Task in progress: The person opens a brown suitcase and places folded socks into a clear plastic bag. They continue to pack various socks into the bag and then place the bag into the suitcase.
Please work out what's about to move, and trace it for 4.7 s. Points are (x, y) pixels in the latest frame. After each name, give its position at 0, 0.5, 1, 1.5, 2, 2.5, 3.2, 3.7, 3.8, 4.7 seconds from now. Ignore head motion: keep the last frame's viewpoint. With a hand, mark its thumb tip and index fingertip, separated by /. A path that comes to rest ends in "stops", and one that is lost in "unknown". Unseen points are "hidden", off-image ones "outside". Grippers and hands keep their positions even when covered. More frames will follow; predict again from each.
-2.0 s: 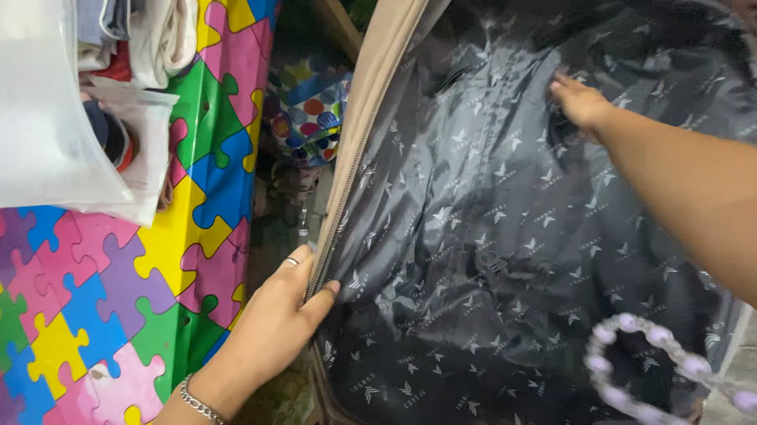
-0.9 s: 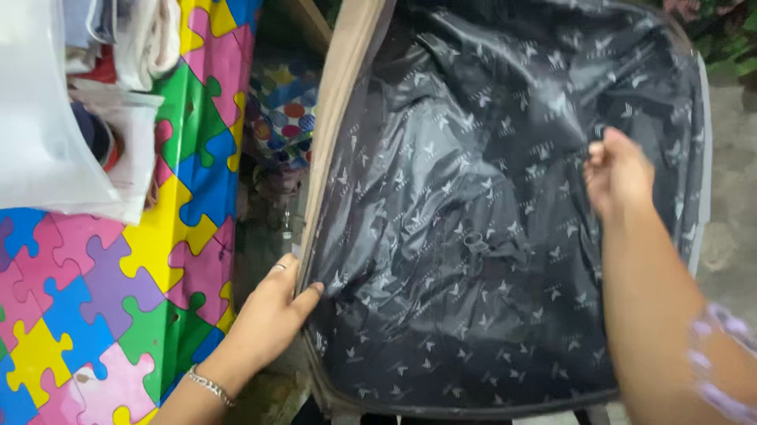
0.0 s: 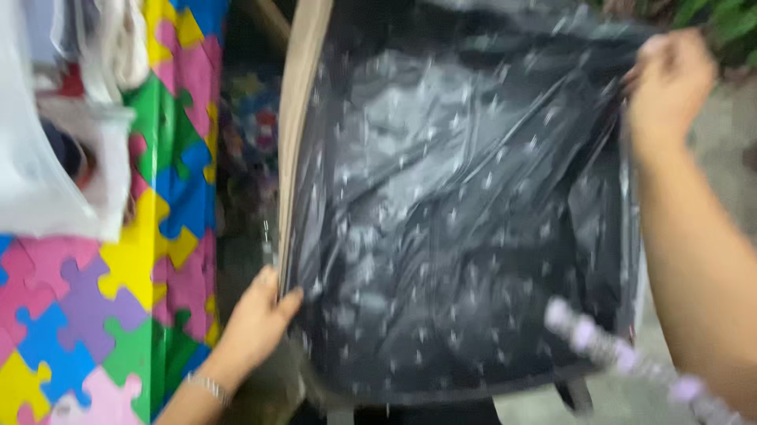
brown suitcase with gray lining: (455, 195) (446, 203) (434, 200) (425, 219) (458, 225) (436, 234) (420, 238) (440, 274) (440, 279) outside
left hand: (301, 290)/(291, 272) (282, 294)/(272, 263) (334, 282)/(339, 247) (379, 259)/(386, 230) (390, 231)/(393, 204) (370, 318)/(374, 294) (363, 336)/(368, 324) (328, 350)/(322, 338) (329, 360)/(325, 346) outside
right hand: (646, 67)/(640, 77) (517, 152)/(527, 127) (504, 257)/(498, 239) (489, 142)/(481, 117) (515, 152)/(516, 124) (502, 280)/(501, 264) (493, 347)/(487, 325) (597, 369)/(645, 358) (600, 367)/(647, 357) outside

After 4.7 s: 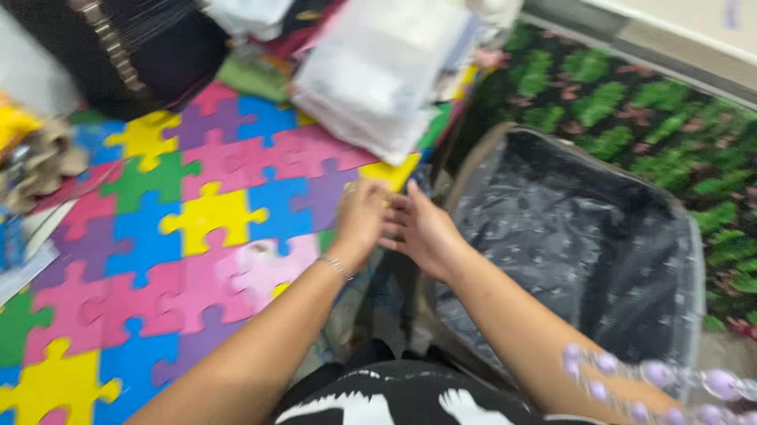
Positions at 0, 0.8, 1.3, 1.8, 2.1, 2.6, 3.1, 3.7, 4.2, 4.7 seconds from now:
clear plastic zip bag: (381, 68) (395, 58) (279, 88) (251, 181) (222, 182) (213, 265) (232, 249) stops
white socks with navy toes: hidden hidden (348, 97) (348, 97) (348, 97) (348, 97) (348, 97) (348, 97) (346, 95) (330, 102)
left hand: (382, 186)/(383, 191) (299, 184)/(270, 149) (283, 125)/(287, 135) (223, 195)/(237, 209) (112, 213)/(117, 240) (237, 239)/(219, 227) (273, 222)/(256, 200) (235, 227)/(223, 203) (247, 219)/(235, 192) (252, 220)/(242, 193)
right hand: (411, 183)/(380, 195) (421, 102)/(429, 102) (304, 193)/(303, 168) (253, 216)/(262, 217) (313, 198)/(322, 192) (304, 281)/(279, 270) (420, 95)/(429, 91) (410, 110)/(424, 96) (410, 102)/(424, 92) (411, 106)/(411, 90)

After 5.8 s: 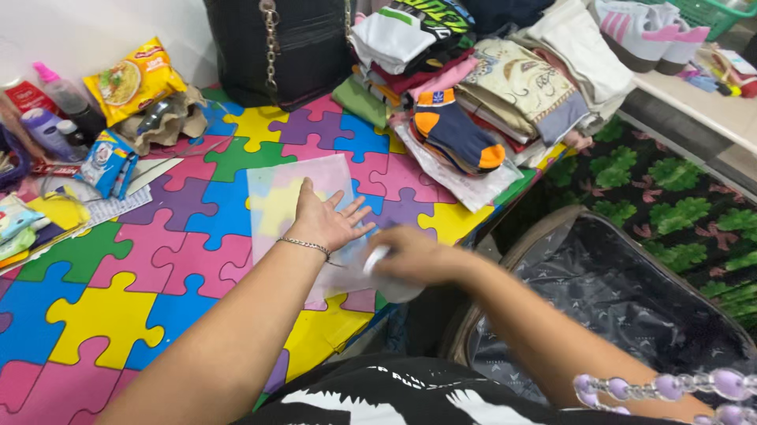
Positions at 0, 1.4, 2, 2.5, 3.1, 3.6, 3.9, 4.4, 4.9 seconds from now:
clear plastic zip bag: (307, 227) (307, 227) (307, 227) (307, 227) (315, 214) (327, 200) (320, 209) (313, 209) (354, 230)
white socks with navy toes: (394, 274) (345, 206) (353, 223) (403, 216) (493, 248) (421, 191) (347, 201) (350, 223) (336, 237)
left hand: (303, 178)/(343, 191) (388, 208)/(395, 220) (369, 214)/(373, 205) (372, 205)/(365, 202) (366, 223)/(361, 202) (353, 205)/(354, 198) (339, 205)/(350, 227) (337, 201)/(338, 187) (384, 233)/(385, 215)
right hand: (388, 253)/(379, 238) (433, 160)/(405, 162) (392, 208)/(366, 207) (432, 214)/(412, 209) (477, 259)/(472, 233) (447, 181)/(433, 169) (388, 189)/(362, 183) (367, 214)/(355, 212) (383, 227)/(368, 222)

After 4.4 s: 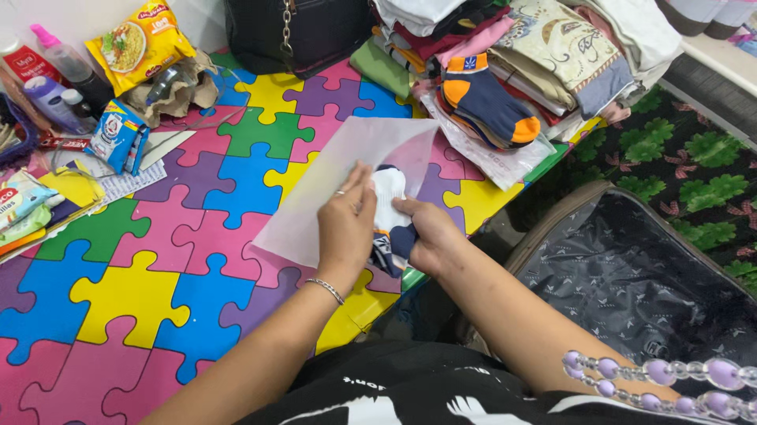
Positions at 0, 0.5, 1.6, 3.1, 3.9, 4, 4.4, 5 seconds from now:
clear plastic zip bag: (345, 195) (387, 217) (362, 192) (340, 188) (340, 188) (340, 188) (341, 194) (340, 194)
white socks with navy toes: (389, 213) (368, 223) (329, 175) stops
navy and orange socks: (487, 102) (487, 102) (478, 95) (487, 196) (426, 219) (438, 207) (447, 224) (393, 221)
left hand: (369, 187)/(370, 171) (416, 220)/(416, 201) (390, 221)/(398, 207) (477, 198)/(482, 205) (402, 216)/(403, 218) (391, 207)/(401, 217) (376, 236)/(350, 200) (354, 210)/(348, 184)
right hand: (395, 198)/(381, 196) (406, 211)/(392, 206) (507, 128)/(501, 124) (498, 111)/(485, 125) (449, 190)/(421, 190) (469, 182)/(442, 176) (469, 197)/(453, 197) (407, 190)/(387, 197)

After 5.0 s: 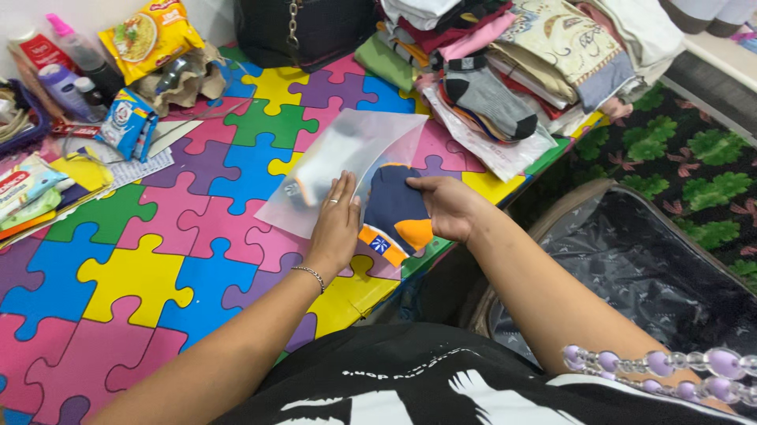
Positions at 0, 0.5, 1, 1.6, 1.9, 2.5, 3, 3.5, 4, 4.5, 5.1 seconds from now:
clear plastic zip bag: (343, 183) (338, 178) (350, 193) (341, 167) (353, 194) (361, 195) (362, 198) (366, 198) (370, 200) (365, 197) (368, 205)
navy and orange socks: (396, 209) (383, 201) (395, 189) (417, 183) (394, 200) (400, 207) (391, 206) (367, 188) (351, 186) stops
left hand: (357, 199)/(351, 173) (323, 174)/(333, 167) (362, 196)/(356, 169) (311, 163)/(319, 147) (367, 209)/(365, 174) (378, 227)/(378, 190) (378, 220)/(379, 186) (386, 229)/(386, 196) (392, 234)/(391, 199) (388, 236)/(391, 202) (385, 237)/(389, 205)
right hand: (410, 179)/(390, 186) (409, 175)/(385, 180) (421, 170)/(402, 172) (437, 161)/(404, 151) (409, 179)/(393, 181) (414, 187)/(403, 190) (407, 190)/(394, 191) (391, 205)/(377, 203) (383, 178)/(372, 188) (372, 164)/(356, 169) (370, 178)/(358, 177)

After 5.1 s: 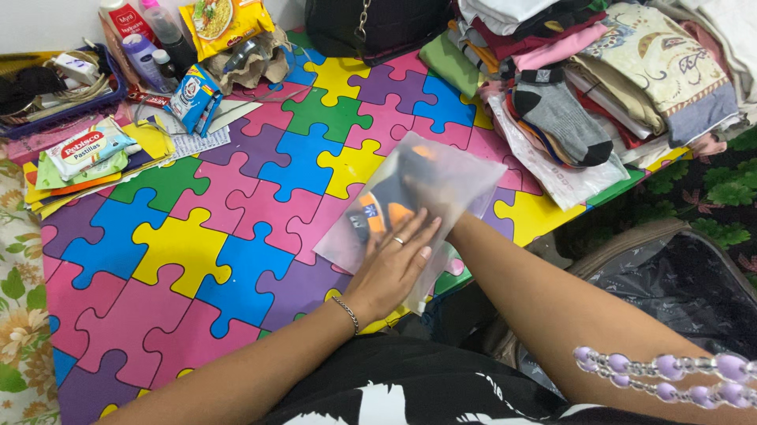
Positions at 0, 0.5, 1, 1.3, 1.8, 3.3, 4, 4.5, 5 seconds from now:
clear plastic zip bag: (410, 215) (421, 229) (413, 199) (405, 179) (408, 178) (397, 177) stops
navy and orange socks: (393, 195) (402, 208) (400, 166) stops
gray and black socks: (561, 118) (561, 118) (561, 118) (561, 118) (561, 118) (479, 208) (464, 227) (511, 228) (467, 180)
left hand: (423, 249)/(431, 216) (357, 217)/(353, 205) (380, 194)/(362, 178) (378, 167)/(357, 130) (413, 208)/(418, 187) (422, 175)/(421, 191) (456, 206)/(464, 208) (439, 224)/(423, 185) (418, 200)/(424, 181)
right hand: (414, 182)/(402, 179) (413, 232)/(405, 226) (467, 203)/(461, 208) (593, 163)/(592, 166) (589, 153)/(607, 151) (491, 186)/(493, 175) (479, 192)/(453, 202) (516, 213)/(507, 208) (491, 156)/(465, 155)

